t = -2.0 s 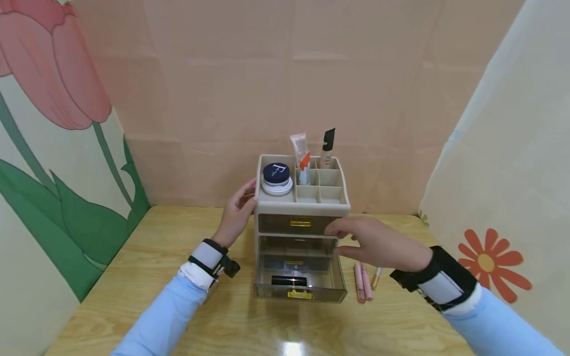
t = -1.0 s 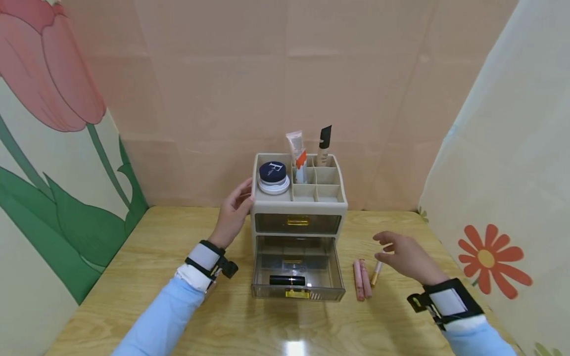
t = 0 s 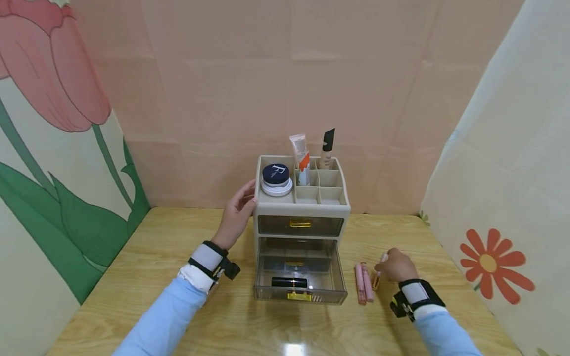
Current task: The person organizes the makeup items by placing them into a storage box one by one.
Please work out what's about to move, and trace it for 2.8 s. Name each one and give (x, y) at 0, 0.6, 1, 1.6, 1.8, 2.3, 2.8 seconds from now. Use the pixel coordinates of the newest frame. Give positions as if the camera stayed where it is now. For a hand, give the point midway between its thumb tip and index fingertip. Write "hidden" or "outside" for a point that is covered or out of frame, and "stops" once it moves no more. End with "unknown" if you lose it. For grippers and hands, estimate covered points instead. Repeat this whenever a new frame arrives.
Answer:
slim silver and rose-gold makeup pencil: (379, 271) (379, 274) (382, 275) (389, 272) (395, 270) (397, 256) (385, 243)
right hand: (398, 263) (396, 267) (398, 264) (401, 258) (406, 257) (409, 244) (395, 233)

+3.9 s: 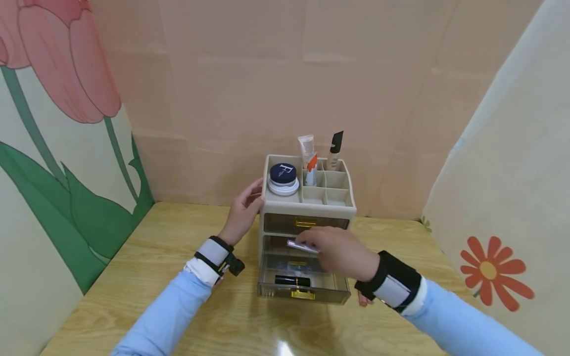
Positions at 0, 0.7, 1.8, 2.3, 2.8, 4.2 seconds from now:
slim silver and rose-gold makeup pencil: (314, 250) (295, 260) (290, 265) (291, 266) (294, 273) (294, 273)
right hand: (323, 247) (306, 262) (299, 263) (299, 263) (298, 264) (354, 243)

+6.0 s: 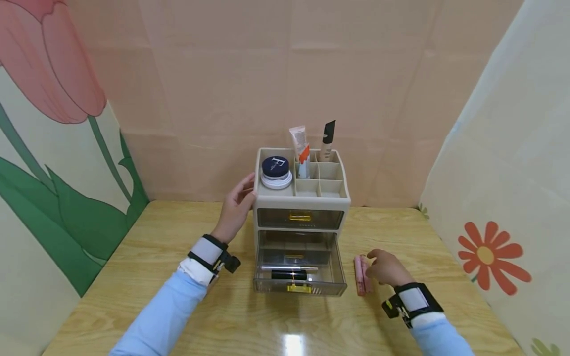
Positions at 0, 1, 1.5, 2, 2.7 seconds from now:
pink lip gloss tube: (366, 274) (366, 272) (365, 272) (365, 271) (378, 246)
right hand: (384, 265) (379, 261) (381, 261) (382, 262) (391, 242)

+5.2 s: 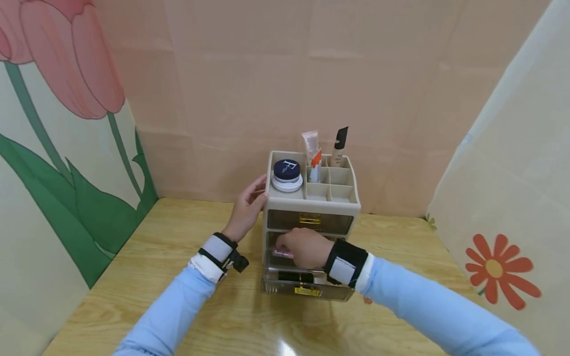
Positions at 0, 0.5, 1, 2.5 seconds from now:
right hand: (300, 254) (299, 258) (297, 260) (333, 243)

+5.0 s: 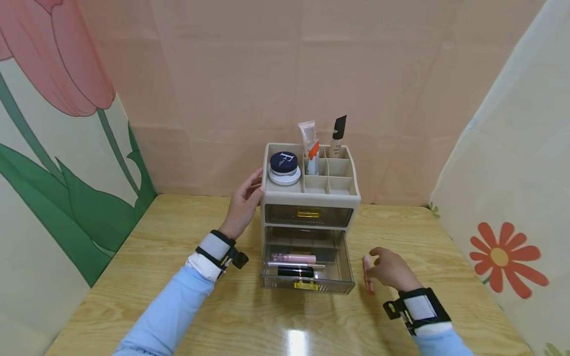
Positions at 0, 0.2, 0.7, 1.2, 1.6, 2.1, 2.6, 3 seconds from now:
pink tube with coral end: (368, 275) (368, 275) (369, 274) (368, 274) (369, 275) (371, 274) (374, 269) (375, 255)
right hand: (385, 263) (384, 262) (383, 265) (381, 270) (381, 270) (379, 263) (381, 253) (381, 243)

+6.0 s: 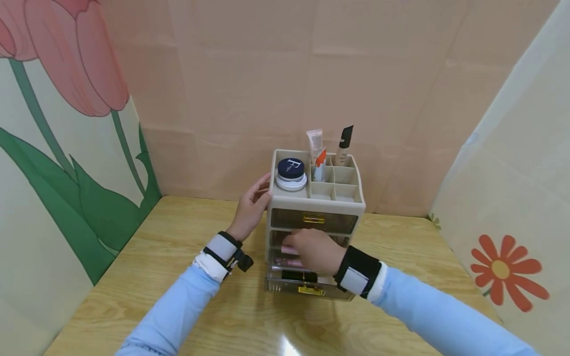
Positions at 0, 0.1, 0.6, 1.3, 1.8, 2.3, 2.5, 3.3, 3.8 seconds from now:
right hand: (303, 255) (302, 256) (301, 256) (301, 255) (304, 255) (306, 251) (310, 247) (322, 274) (321, 296)

